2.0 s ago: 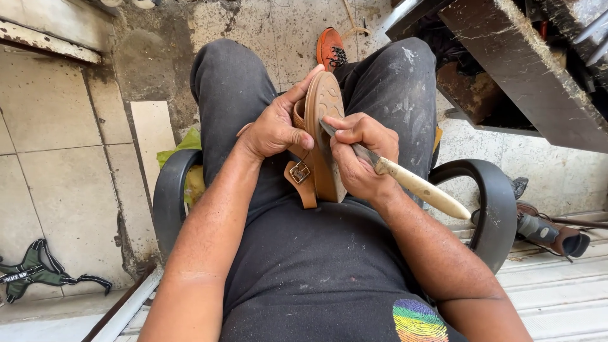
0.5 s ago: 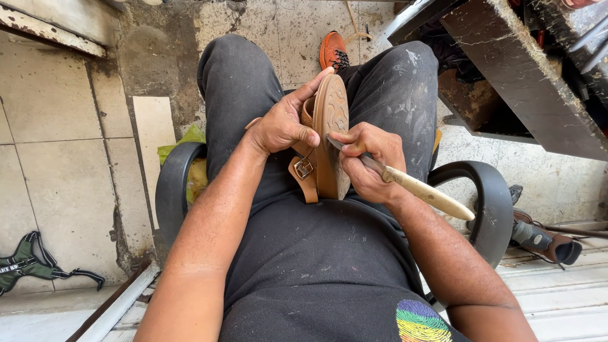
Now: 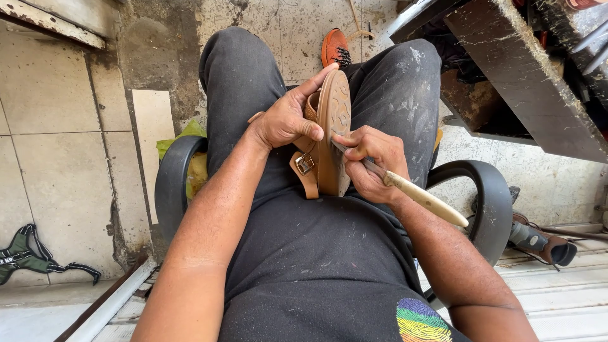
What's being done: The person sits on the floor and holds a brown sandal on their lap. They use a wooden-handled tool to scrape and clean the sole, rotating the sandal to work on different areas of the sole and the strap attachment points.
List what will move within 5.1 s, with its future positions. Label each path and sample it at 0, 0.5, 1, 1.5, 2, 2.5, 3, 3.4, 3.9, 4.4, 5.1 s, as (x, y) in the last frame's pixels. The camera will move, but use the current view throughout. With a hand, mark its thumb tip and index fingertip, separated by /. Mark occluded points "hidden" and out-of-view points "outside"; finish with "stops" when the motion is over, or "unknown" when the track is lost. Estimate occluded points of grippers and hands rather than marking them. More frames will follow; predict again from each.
brown sandal: (330, 134) (330, 135) (329, 135) (331, 136) (330, 134) (329, 135) (329, 130) (333, 130) (351, 93) (342, 88) (338, 83)
wooden-handled knife: (400, 183) (395, 190) (400, 185) (411, 140) (406, 145) (404, 161) (410, 161) (444, 183) (454, 179) (438, 174) (464, 174)
left hand: (323, 140)/(333, 65) (323, 139)/(333, 65) (326, 141)/(334, 69) (327, 140)/(336, 70) (328, 139)/(335, 68) (327, 137)/(334, 68) (322, 123)/(333, 58) (340, 128)/(316, 72) (357, 89)/(311, 44) (357, 93)/(317, 40) (357, 92)/(309, 32)
right hand: (349, 153)/(348, 159) (348, 156)/(348, 164) (349, 157)/(351, 165) (352, 146)/(352, 148) (350, 149)/(348, 153) (346, 154)/(346, 156) (350, 149)/(357, 152) (385, 167)/(390, 168) (400, 149)/(407, 153) (393, 152)/(396, 147) (416, 139)/(420, 138)

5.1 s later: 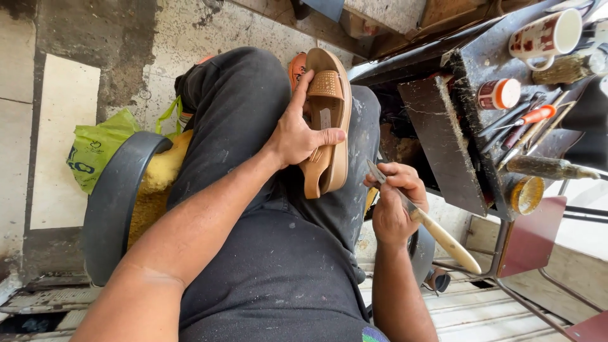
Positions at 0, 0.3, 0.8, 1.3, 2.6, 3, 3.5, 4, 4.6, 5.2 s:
brown sandal: (329, 120) (323, 112) (323, 108) (319, 115) (324, 120) (322, 120) (322, 122) (320, 125) (332, 119) (340, 120)
wooden-handled knife: (423, 218) (410, 213) (395, 182) (396, 183) (396, 182) (395, 183) (398, 182) (400, 184) (399, 191) (411, 184)
left hand: (346, 132)/(310, 68) (341, 122)/(308, 59) (329, 109)/(299, 60) (338, 149)/(323, 114) (322, 168)/(320, 120) (321, 168)/(320, 121) (319, 169)/(319, 120) (320, 151)/(312, 122) (327, 165)/(329, 108) (345, 173)/(336, 109)
right hand: (388, 183)/(390, 183) (359, 183)/(363, 177) (349, 150)/(353, 152) (353, 145)/(356, 151) (350, 152)/(357, 154) (349, 152)/(357, 154) (351, 153)/(361, 157) (358, 153)/(365, 156) (356, 164)/(365, 166) (372, 164)/(381, 164)

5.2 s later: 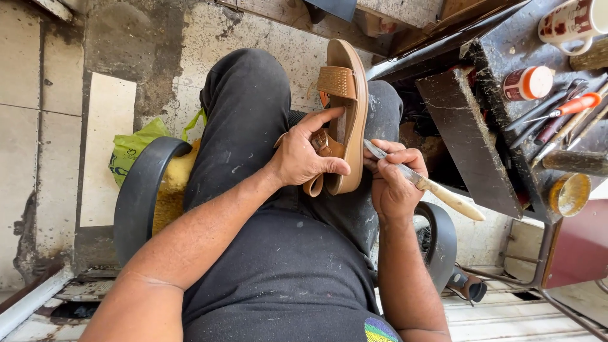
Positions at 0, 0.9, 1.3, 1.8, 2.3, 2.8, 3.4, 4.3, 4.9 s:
brown sandal: (346, 118) (332, 120) (329, 119) (327, 118) (325, 119) (329, 117) (349, 123) (311, 139) (309, 139)
wooden-handled knife: (424, 181) (411, 183) (393, 184) (394, 184) (396, 184) (406, 187) (430, 187) (376, 192) (363, 210)
left hand: (352, 170)/(342, 107) (335, 168)/(333, 108) (317, 163)/(328, 109) (317, 163)/(327, 109) (321, 144)/(323, 111) (330, 142)/(323, 128) (347, 143)/(349, 132) (303, 128)/(313, 116) (301, 130)/(311, 115)
right hand: (381, 161)/(391, 161) (363, 159)/(372, 161) (347, 158)/(355, 160) (345, 157)/(353, 159) (344, 159)/(352, 161) (350, 161)/(358, 164) (381, 171)/(392, 170) (335, 165)/(329, 164) (333, 170)/(326, 173)

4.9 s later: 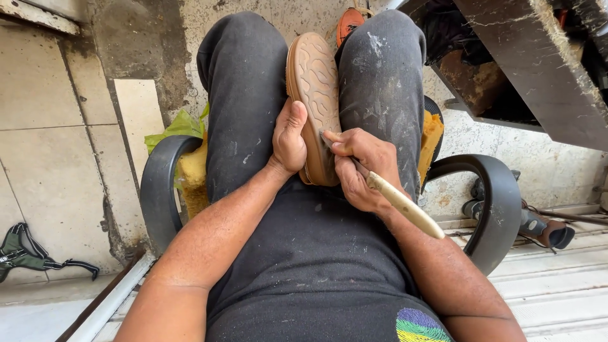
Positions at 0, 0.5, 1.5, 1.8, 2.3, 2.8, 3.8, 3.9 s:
wooden-handled knife: (383, 186) (383, 194) (383, 214) (383, 219) (387, 224) (393, 223) (402, 168) (401, 167)
left hand: (303, 101)/(312, 80) (306, 105)/(317, 88) (307, 105)/(322, 94) (309, 104)/(324, 95) (310, 105)/(327, 104) (311, 102)/(327, 101) (307, 101)/(319, 84) (307, 100)/(320, 83)
right hand: (341, 145)/(333, 150) (344, 154)/(337, 160) (347, 170)/(340, 177) (348, 176)/(341, 183) (349, 182)/(343, 189) (349, 185)/(343, 192) (346, 138)/(345, 141) (345, 139)/(343, 141)

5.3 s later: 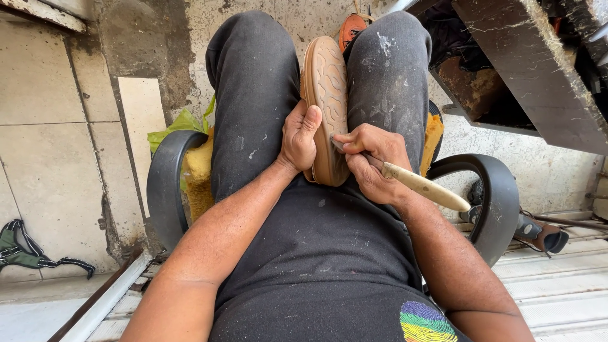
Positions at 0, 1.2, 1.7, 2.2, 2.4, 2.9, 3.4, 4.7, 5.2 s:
brown sandal: (325, 111) (325, 109) (329, 114) (330, 82) (379, 167) (397, 153) (346, 149) (315, 127) (328, 127)
wooden-handled knife: (399, 174) (404, 205) (418, 196) (485, 189) (444, 127) (471, 127) (470, 159) (387, 135) (432, 134)
left hand: (314, 108)/(325, 108) (314, 107)/(325, 107) (331, 115)/(333, 110) (357, 148)/(300, 56) (414, 180)/(426, 214) (386, 312)/(409, 308) (385, 55)/(352, 81) (320, 14)/(330, 53) (327, 81)/(360, 52)
right hand: (350, 148)/(345, 153) (352, 174)/(347, 176) (363, 176)/(359, 177) (425, 176)/(424, 183) (433, 187)/(389, 140) (399, 176)/(427, 146) (400, 147)/(415, 155) (333, 112)/(339, 111) (382, 121)/(387, 116)

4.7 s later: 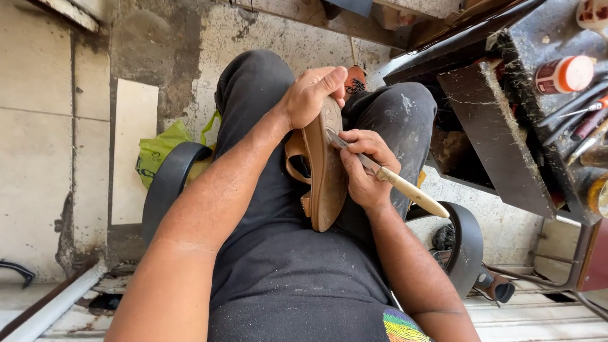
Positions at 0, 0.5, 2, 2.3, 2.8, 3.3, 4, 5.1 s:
brown sandal: (323, 158) (336, 160) (342, 169) (336, 168) (335, 169) (331, 170) (329, 167) (328, 165)
wooden-handled knife: (387, 174) (425, 178) (445, 193) (414, 195) (410, 195) (394, 190) (391, 181) (374, 191)
left hand: (345, 68)/(344, 98) (342, 121)/(371, 102) (348, 137)/(365, 119) (330, 134)/(351, 115) (330, 132)/(353, 111) (340, 93)/(344, 107) (333, 84)/(341, 104) (330, 82)/(342, 110)
right hand: (343, 147)/(348, 148) (383, 161)/(388, 157) (392, 167)/(401, 166) (358, 158)/(367, 160) (355, 158)/(362, 161) (344, 147)/(346, 153) (342, 140)/(345, 146) (344, 150)/(344, 156)

